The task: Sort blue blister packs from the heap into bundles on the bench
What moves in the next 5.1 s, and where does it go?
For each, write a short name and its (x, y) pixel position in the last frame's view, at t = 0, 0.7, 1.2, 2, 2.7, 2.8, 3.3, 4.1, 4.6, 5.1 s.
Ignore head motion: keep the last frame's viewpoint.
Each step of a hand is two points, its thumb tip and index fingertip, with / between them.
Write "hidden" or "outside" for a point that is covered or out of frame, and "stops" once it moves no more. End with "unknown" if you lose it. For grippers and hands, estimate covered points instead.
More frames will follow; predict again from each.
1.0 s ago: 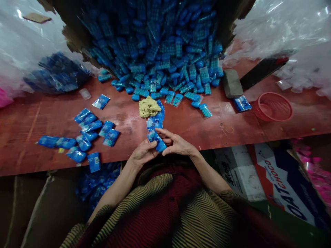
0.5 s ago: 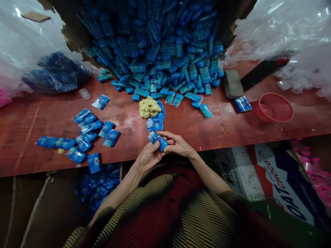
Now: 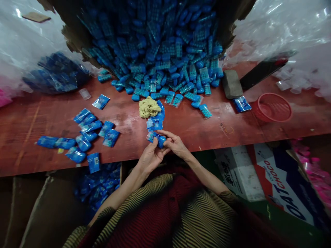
blue pack in printed sleeve: (157, 139) (122, 140) (106, 138) stops
blue dotted pack: (177, 100) (177, 100) (177, 100) (177, 100) (177, 100) (177, 103) (178, 115) (171, 131) (166, 134) (158, 140)
blue printed sleeve: hidden hidden (154, 124) (153, 133) (156, 130) (156, 132) (155, 136) (156, 135) (154, 135) (156, 138)
left hand: (157, 138)/(162, 136) (138, 136)/(142, 135) (123, 130)/(124, 129) (155, 131)/(153, 134) (156, 131)/(155, 135) (155, 131)/(155, 136) (152, 134)/(155, 137) (152, 133)/(155, 140) (153, 132)/(155, 135) (155, 138)/(157, 134)
right hand: (162, 142)/(156, 132) (157, 128)/(157, 123) (158, 126)/(159, 129) (157, 130)/(157, 135) (167, 108)/(166, 108) (172, 103)/(172, 96) (173, 115)/(177, 106) (173, 127)/(174, 125) (167, 138)/(169, 131) (162, 145)/(162, 126)

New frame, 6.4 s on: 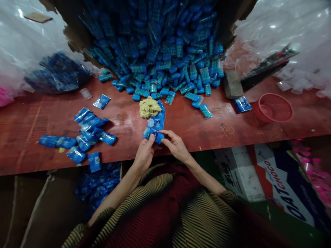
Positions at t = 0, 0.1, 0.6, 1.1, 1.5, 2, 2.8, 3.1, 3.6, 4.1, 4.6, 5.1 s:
blue dotted pack: (155, 136) (154, 134) (155, 137) (155, 137) (155, 138) (154, 140) (155, 137) (157, 136) (154, 137) (153, 136) (155, 142) (155, 143)
blue printed sleeve: (154, 135) (153, 134) (154, 136) (155, 136) (155, 138) (154, 140) (155, 137) (156, 136) (154, 137) (153, 136) (154, 141) (155, 143)
left hand: (156, 133)/(159, 135) (156, 134)/(158, 137) (156, 134)/(157, 135) (156, 134)/(156, 135) (157, 136)/(157, 135) (155, 135)/(155, 138) (154, 132)/(155, 136) (150, 134)/(148, 134) (144, 132)/(145, 136) (153, 134)/(152, 134) (154, 140)/(158, 134) (156, 140)/(158, 141)
right hand: (162, 139)/(158, 132) (161, 139)/(158, 131) (161, 139)/(160, 132) (161, 139)/(161, 135) (164, 137)/(163, 132) (162, 138)/(161, 135) (160, 141)/(159, 134) (161, 138)/(161, 134) (159, 140)/(160, 135) (157, 145)/(156, 138) (160, 151)/(158, 132) (161, 147)/(156, 131)

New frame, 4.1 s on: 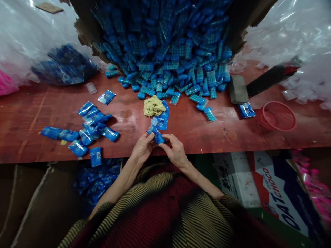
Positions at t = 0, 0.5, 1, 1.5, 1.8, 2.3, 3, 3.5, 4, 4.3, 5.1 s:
blue dotted pack: (157, 136) (158, 141) (158, 142) (156, 141) (158, 139) (157, 139) (155, 138) (130, 138) (103, 139) stops
blue printed sleeve: (156, 135) (158, 141) (158, 142) (156, 141) (157, 139) (157, 139) (154, 138) (130, 138) (103, 139) stops
crumpled yellow cloth: (154, 106) (154, 106) (154, 106) (154, 106) (154, 106) (154, 106) (154, 106) (154, 106) (154, 106) (150, 106) (157, 118)
left hand: (156, 133)/(155, 134) (158, 139)/(161, 134) (160, 140)/(161, 141) (159, 138)/(161, 139) (160, 138)/(161, 136) (161, 139)/(161, 137) (156, 137)/(159, 139) (114, 130)/(121, 130) (144, 128)/(144, 125) (148, 123)/(147, 116) (144, 130)/(144, 126)
right hand: (160, 145)/(160, 137) (163, 151)/(162, 132) (163, 147)/(160, 131) (162, 141)/(157, 131) (165, 138)/(159, 131) (162, 142)/(156, 133) (160, 139)/(155, 133) (163, 129)/(162, 122) (161, 126)/(159, 122) (150, 115)/(149, 101) (162, 123)/(158, 121)

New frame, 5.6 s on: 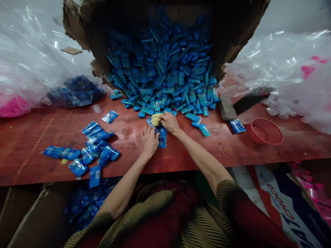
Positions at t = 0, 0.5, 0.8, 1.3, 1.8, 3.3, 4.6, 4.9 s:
crumpled yellow cloth: (157, 120) (152, 120) (154, 125) (149, 119) (157, 118) stops
blue printed sleeve: hidden hidden hidden (159, 145) (159, 145) (157, 148) (151, 151) (154, 149)
left hand: (157, 133)/(156, 128) (160, 137)/(154, 129) (163, 152)/(160, 143) (143, 133)/(144, 129) (145, 127)/(147, 122) (158, 147)/(155, 151) (152, 151)/(150, 152) (155, 148)/(154, 149)
right hand: (160, 121)/(158, 120) (155, 121)/(152, 120) (157, 127)/(155, 126) (153, 121)/(152, 120) (158, 132)/(157, 127) (161, 143)/(158, 140) (161, 142)/(160, 142) (160, 143)/(161, 135)

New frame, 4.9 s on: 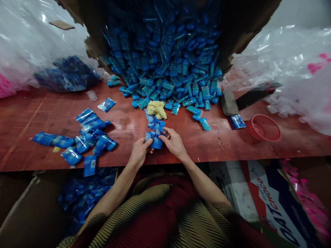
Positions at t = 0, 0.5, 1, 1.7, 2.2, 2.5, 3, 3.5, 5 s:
blue printed sleeve: (154, 141) (150, 141) (149, 142) (158, 138) (163, 138) (161, 138) (159, 140) (156, 139) (156, 142)
blue dotted pack: (204, 124) (204, 124) (204, 124) (204, 124) (204, 124) (204, 124) (204, 124) (201, 133) (197, 131)
left hand: (155, 139)/(153, 141) (150, 140)/(148, 142) (150, 140)/(147, 142) (160, 136)/(156, 138) (166, 140)/(163, 144) (162, 139)/(157, 143) (157, 142)/(157, 145) (154, 143)/(153, 145) (152, 143)/(153, 147)
right hand: (160, 135)/(161, 127) (165, 130)/(164, 124) (159, 137)/(157, 132) (161, 134)/(160, 138) (168, 137)/(172, 147) (202, 93)/(206, 88) (192, 110)/(199, 101) (200, 131)/(202, 126) (194, 132)/(198, 126)

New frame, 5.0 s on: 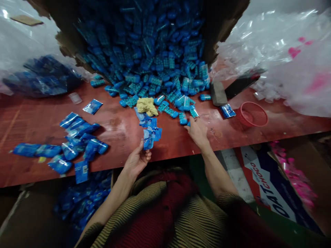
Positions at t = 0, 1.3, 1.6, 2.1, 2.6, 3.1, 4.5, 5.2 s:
blue dotted pack: (189, 125) (159, 141) (158, 141) (155, 145) (149, 145) (150, 148) (148, 147) (149, 144)
left hand: (144, 142)/(145, 146) (142, 140)/(144, 145) (141, 140)/(143, 144) (141, 139)/(143, 143) (147, 140)/(149, 141) (149, 146)/(153, 142) (150, 143)/(153, 143) (154, 144)/(158, 143)
right hand: (186, 126)/(189, 119) (166, 145)/(166, 133) (165, 146)/(167, 133) (161, 150)/(164, 138) (156, 150)/(154, 143) (156, 155)/(151, 136) (154, 148)/(152, 134) (155, 147)/(153, 132)

